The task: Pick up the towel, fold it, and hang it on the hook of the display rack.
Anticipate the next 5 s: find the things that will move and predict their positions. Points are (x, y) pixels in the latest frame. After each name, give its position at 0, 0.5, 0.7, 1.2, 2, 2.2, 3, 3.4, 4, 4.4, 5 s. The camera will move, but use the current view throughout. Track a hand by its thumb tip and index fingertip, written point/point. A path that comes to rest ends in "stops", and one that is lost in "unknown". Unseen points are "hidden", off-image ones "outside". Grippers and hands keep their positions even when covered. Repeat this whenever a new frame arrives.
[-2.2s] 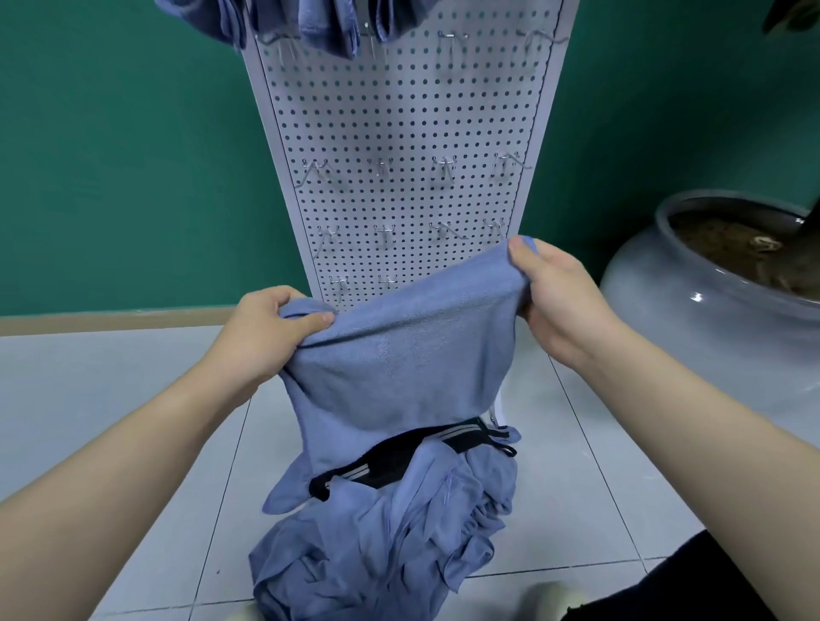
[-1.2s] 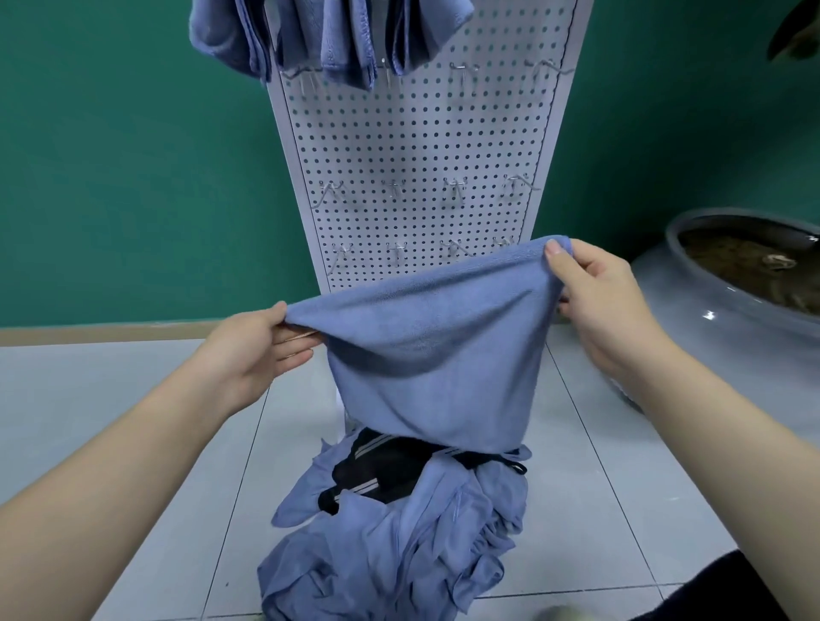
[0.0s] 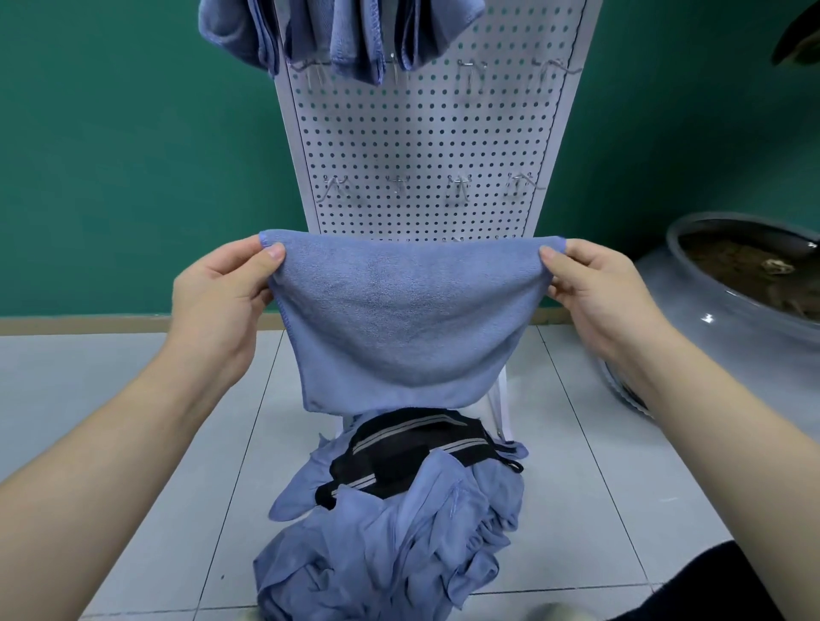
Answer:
blue towel: (410, 320) (407, 322) (413, 322) (408, 377) (406, 409) (415, 396) (428, 367) (427, 352) (419, 342) (407, 358) (442, 338)
left hand: (278, 253)/(286, 240) (274, 257)/(278, 246) (274, 258)/(258, 248) (290, 314)/(291, 322) (398, 336)/(418, 331) (390, 337)/(415, 319) (383, 361)/(370, 365) (369, 278)/(391, 292) (387, 283)/(387, 289) (394, 315)/(380, 301) (427, 349)/(439, 327)
right hand: (540, 251)/(530, 256) (553, 238)/(544, 251) (548, 246)/(539, 254) (509, 322)/(506, 320) (417, 337)/(400, 337) (431, 323)/(408, 324) (483, 272)/(476, 305) (481, 255)/(484, 287) (454, 262)/(440, 280) (437, 288)/(429, 313) (443, 284)/(466, 337)

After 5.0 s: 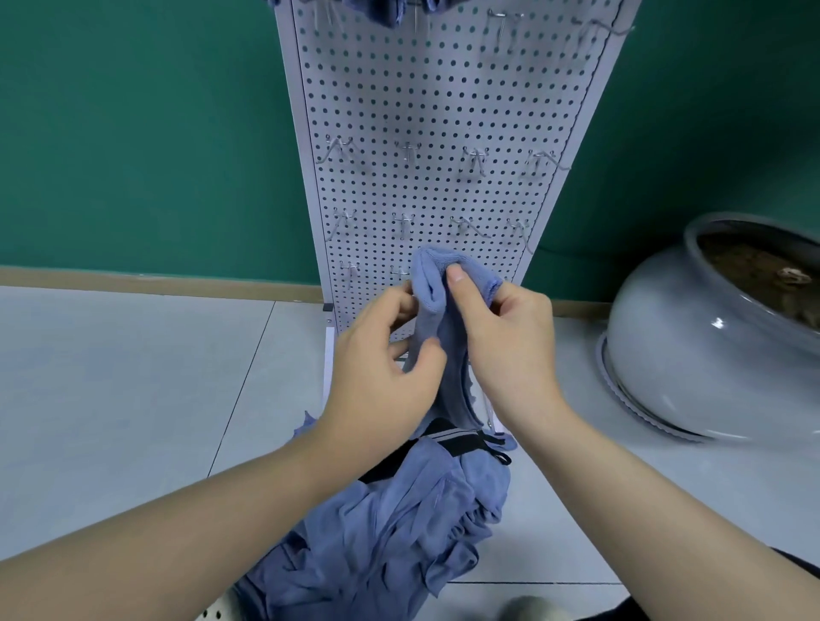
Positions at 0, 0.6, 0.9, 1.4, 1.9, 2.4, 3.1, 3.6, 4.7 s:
blue towel: (446, 327) (418, 361) (414, 366) (449, 342) (452, 305) (539, 274) (440, 303) (374, 264) (499, 116)
left hand: (428, 337)/(445, 315) (428, 267)/(402, 285) (441, 282)/(396, 281) (482, 366)/(465, 347) (457, 382)/(453, 360) (455, 389)/(442, 407) (421, 314)/(411, 312) (371, 238)/(372, 231) (486, 97)/(486, 56)
right hand: (453, 265)/(473, 327) (454, 247)/(439, 330) (432, 268)/(439, 321) (498, 221)/(453, 252) (482, 226)/(470, 235) (618, 168)/(594, 174) (496, 242)/(485, 253) (435, 286)/(456, 182) (541, 63)/(568, 84)

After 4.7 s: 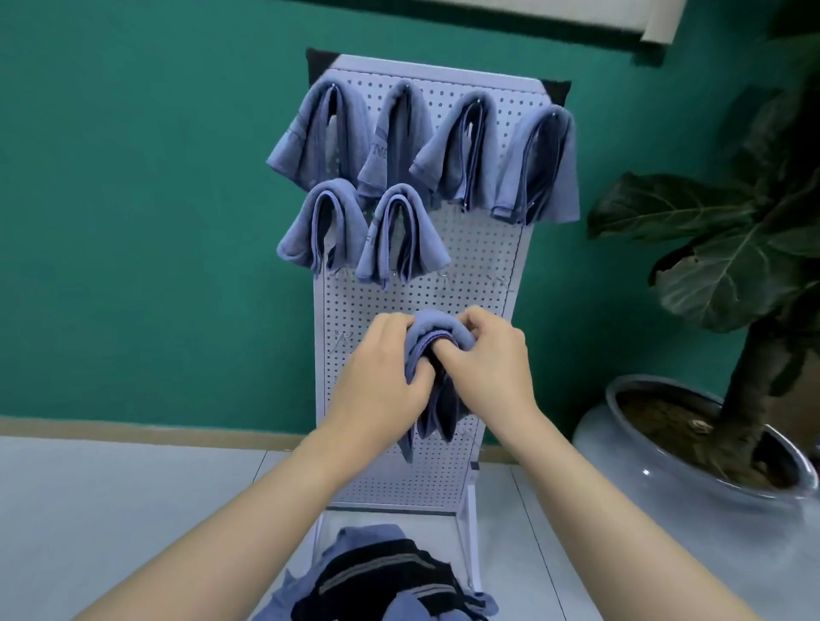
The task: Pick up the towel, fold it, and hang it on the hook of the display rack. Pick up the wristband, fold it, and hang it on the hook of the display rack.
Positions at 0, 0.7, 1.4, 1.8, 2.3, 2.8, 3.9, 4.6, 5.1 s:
blue towel: (436, 352) (554, 143) (508, 192) (494, 206) (428, 344) stops
black wristband with gray stripes: (378, 566) (378, 566) (378, 566) (378, 566) (378, 566) (378, 566) (384, 533) (385, 475) (390, 511)
left hand: (423, 357)/(422, 341) (454, 182)/(464, 188) (439, 214)/(446, 224) (440, 237)/(449, 244) (422, 310)/(418, 299) (372, 484)/(368, 478) (401, 516)/(388, 521) (340, 472)/(329, 480) (359, 454)/(358, 463)
right hand: (447, 342)/(458, 353) (513, 187)/(508, 189) (484, 215)/(475, 216) (480, 238)/(475, 231) (474, 298)/(481, 293) (446, 482)/(447, 468) (382, 550)/(390, 521) (434, 467)/(442, 485) (417, 531)/(403, 515)

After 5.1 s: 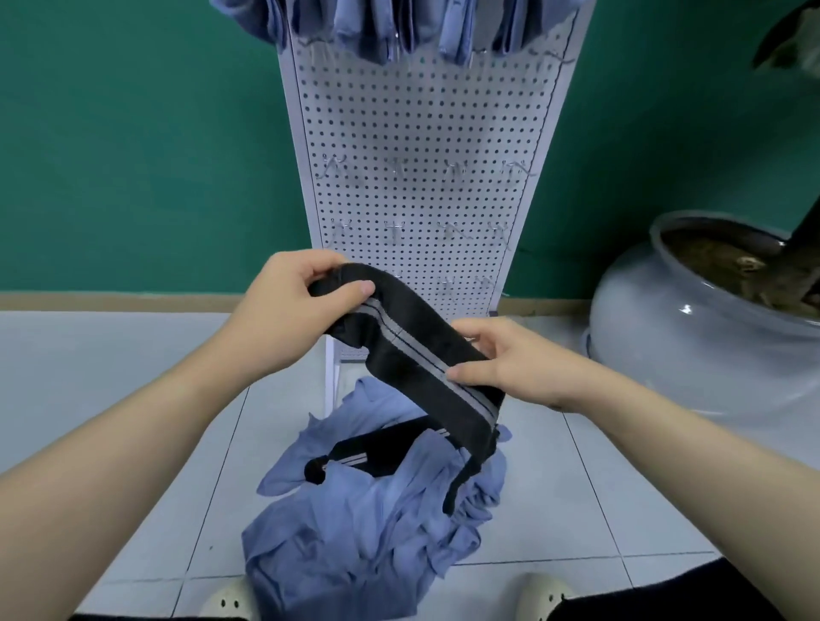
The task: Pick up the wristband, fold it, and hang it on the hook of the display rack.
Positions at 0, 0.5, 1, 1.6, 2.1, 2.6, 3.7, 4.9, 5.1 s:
black wristband with gray stripes: (413, 346) (398, 318) (416, 273) (430, 309) (404, 330) (360, 298) (425, 330) (375, 350) (370, 336)
left hand: (366, 286)/(366, 296) (378, 276)/(378, 296) (351, 250)/(381, 252) (399, 312)/(389, 338) (399, 312)/(370, 340) (357, 265)/(355, 296) (394, 335)/(411, 324) (349, 318)/(339, 341) (351, 316)/(355, 322)
right hand: (444, 370)/(425, 354) (408, 386)/(407, 327) (430, 340)/(419, 273) (435, 282)/(422, 294) (415, 294)/(395, 312) (394, 292)/(359, 319) (440, 285)/(401, 319) (395, 367)/(413, 388) (392, 352)/(401, 370)

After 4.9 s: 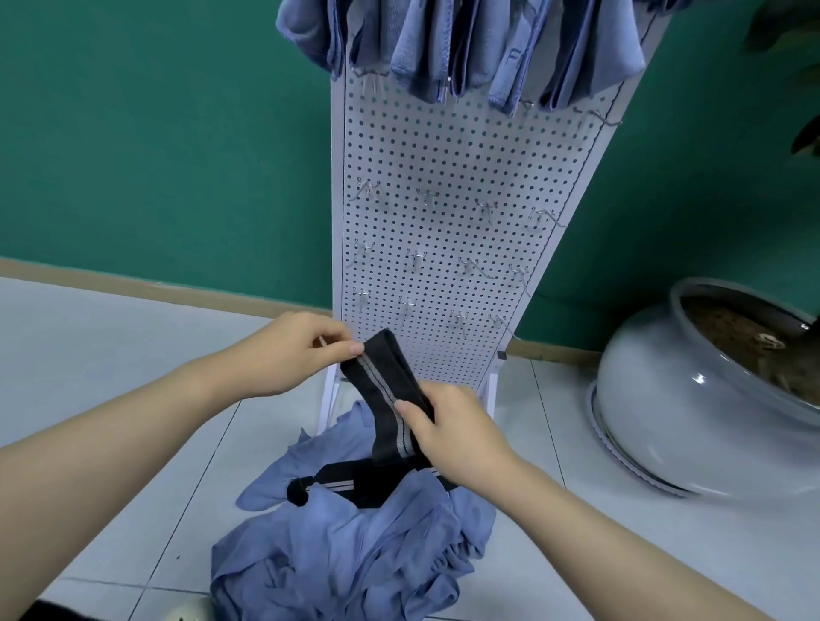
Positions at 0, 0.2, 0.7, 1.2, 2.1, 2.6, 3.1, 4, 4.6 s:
black wristband with gray stripes: (391, 394) (382, 372) (361, 318) (367, 310) (343, 329) (329, 348) (346, 407) stops
black wristband with gray stripes: (369, 483) (369, 483) (369, 483) (369, 483) (369, 483) (371, 481) (391, 375) (455, 365) (434, 355)
left hand: (361, 345)/(348, 366) (363, 343)/(366, 348) (354, 313)/(358, 309) (352, 309)/(361, 306) (350, 325)/(364, 306) (336, 350)/(346, 331) (364, 403)/(370, 359) (413, 304)/(418, 302) (388, 264)/(425, 288)
right hand: (400, 401)/(415, 426) (399, 384)/(405, 404) (377, 346)/(375, 334) (377, 338)/(375, 327) (372, 403)/(367, 402) (381, 486)/(385, 463) (397, 380)/(405, 381) (455, 345)/(461, 375) (449, 330)/(432, 345)

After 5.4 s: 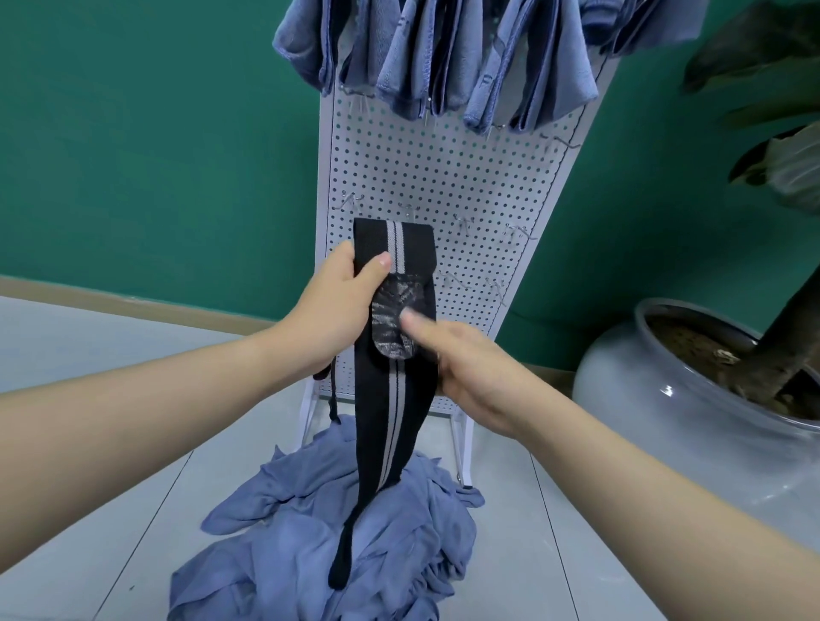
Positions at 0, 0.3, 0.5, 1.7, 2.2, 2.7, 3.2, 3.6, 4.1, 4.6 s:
black wristband with gray stripes: (395, 333) (408, 319) (408, 315) (420, 386) (376, 377) (385, 373) (388, 368) (393, 350) (391, 348) (383, 352)
left hand: (390, 250)/(391, 258) (404, 294)/(411, 303) (399, 292)/(407, 296) (403, 334)/(398, 345) (366, 328)/(354, 336) (355, 334)/(372, 333) (376, 333)/(382, 338) (382, 318)/(379, 334) (383, 328)/(387, 326) (384, 337)/(388, 321)
right hand: (404, 312)/(377, 336) (407, 333)/(391, 344) (403, 328)/(390, 355) (415, 344)/(399, 343) (376, 387)/(377, 399) (397, 391)/(399, 401) (404, 392)/(401, 398) (404, 372)/(403, 375) (399, 367)/(401, 368) (388, 376)/(385, 373)

